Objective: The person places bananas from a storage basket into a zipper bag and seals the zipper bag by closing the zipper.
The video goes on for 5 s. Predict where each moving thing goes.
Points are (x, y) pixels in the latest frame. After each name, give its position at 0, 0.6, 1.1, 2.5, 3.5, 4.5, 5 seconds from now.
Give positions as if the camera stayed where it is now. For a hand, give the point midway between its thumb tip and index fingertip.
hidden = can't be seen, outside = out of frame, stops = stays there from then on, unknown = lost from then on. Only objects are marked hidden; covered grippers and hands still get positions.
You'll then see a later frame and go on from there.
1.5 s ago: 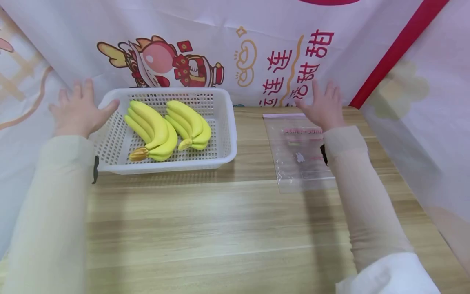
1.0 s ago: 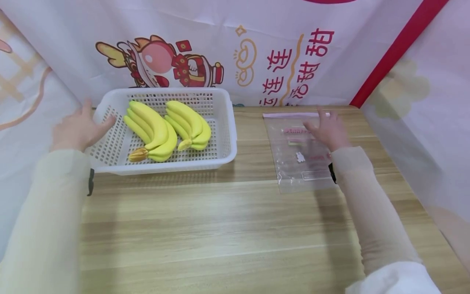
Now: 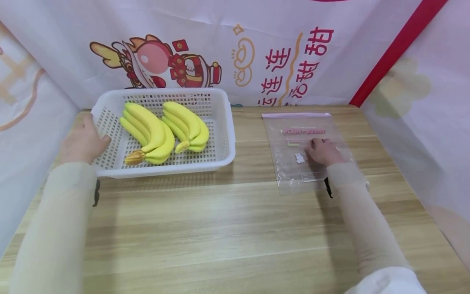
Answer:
right hand: (306, 143) (305, 145) (303, 144) (302, 147) (298, 145) stops

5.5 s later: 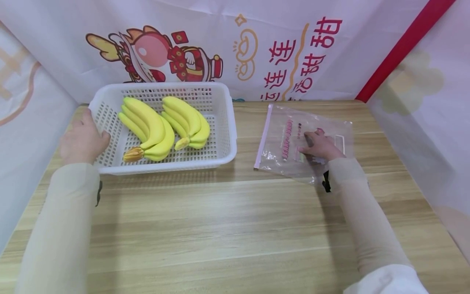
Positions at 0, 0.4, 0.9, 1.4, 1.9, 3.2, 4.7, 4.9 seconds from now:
clear zipper bag with pink seal: (306, 144) (305, 142) (306, 143) (306, 143) (307, 143) (307, 142) hidden (317, 129)
right hand: (297, 140) (297, 140) (296, 140) (278, 134) (260, 140) (256, 148) unknown

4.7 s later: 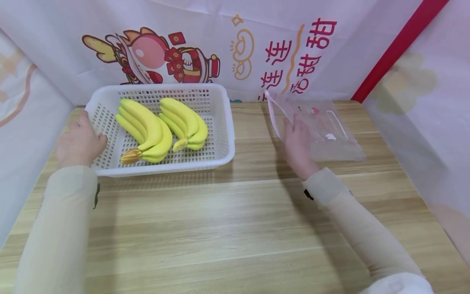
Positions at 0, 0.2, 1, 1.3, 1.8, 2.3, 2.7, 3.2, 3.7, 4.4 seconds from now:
left hand: (90, 124) (90, 124) (90, 124) (90, 123) (89, 121) (98, 107) (133, 101) (179, 114) (196, 128) (194, 127)

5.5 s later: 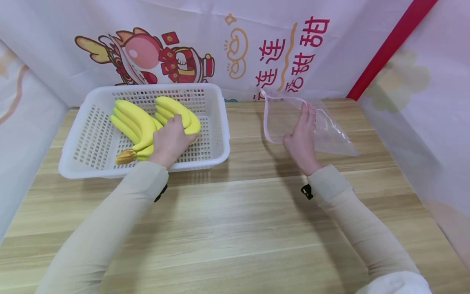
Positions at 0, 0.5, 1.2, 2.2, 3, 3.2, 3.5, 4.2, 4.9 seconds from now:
banana bunch with yellow stem: (178, 118) (179, 119) (185, 110) (198, 93) (231, 98) (238, 102) (245, 108) (253, 112) (255, 107)
left hand: (185, 128) (185, 127) (187, 117) (193, 99) (221, 104) (227, 106) (230, 107) (233, 106) (233, 102)

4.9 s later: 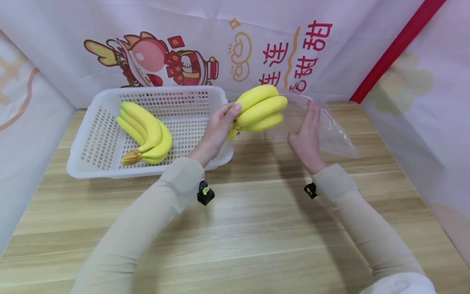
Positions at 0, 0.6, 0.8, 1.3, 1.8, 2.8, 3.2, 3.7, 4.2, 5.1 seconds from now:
clear zipper bag with pink seal: (310, 124) (310, 124) (311, 125) (308, 126) (304, 126) (305, 126) (304, 127) (305, 126) (301, 125) (294, 126)
banana bunch with yellow stem: (258, 109) (266, 112) (266, 113) (265, 111) (265, 112) (268, 114) (269, 116) (274, 114) (273, 117) (279, 120)
left hand: (237, 104) (245, 107) (246, 107) (248, 105) (249, 105) (252, 109) (250, 113) (258, 115) (256, 119) (250, 118)
right hand: (299, 118) (299, 118) (299, 118) (291, 115) (283, 117) (281, 115) (280, 116) (281, 114) (277, 114) (279, 110)

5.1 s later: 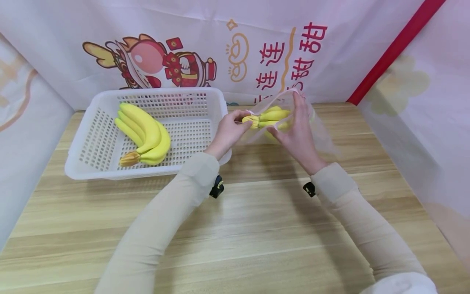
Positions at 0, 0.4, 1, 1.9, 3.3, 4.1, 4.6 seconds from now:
banana bunch with yellow stem: (276, 120) (279, 122) (289, 125) (288, 127) (283, 125) stops
banana bunch with brown stem: (144, 134) (144, 134) (144, 134) (144, 134) (147, 134) (152, 130) (154, 131)
left hand: (248, 118) (248, 121) (242, 117) (196, 104) (135, 122) (150, 121) (153, 127)

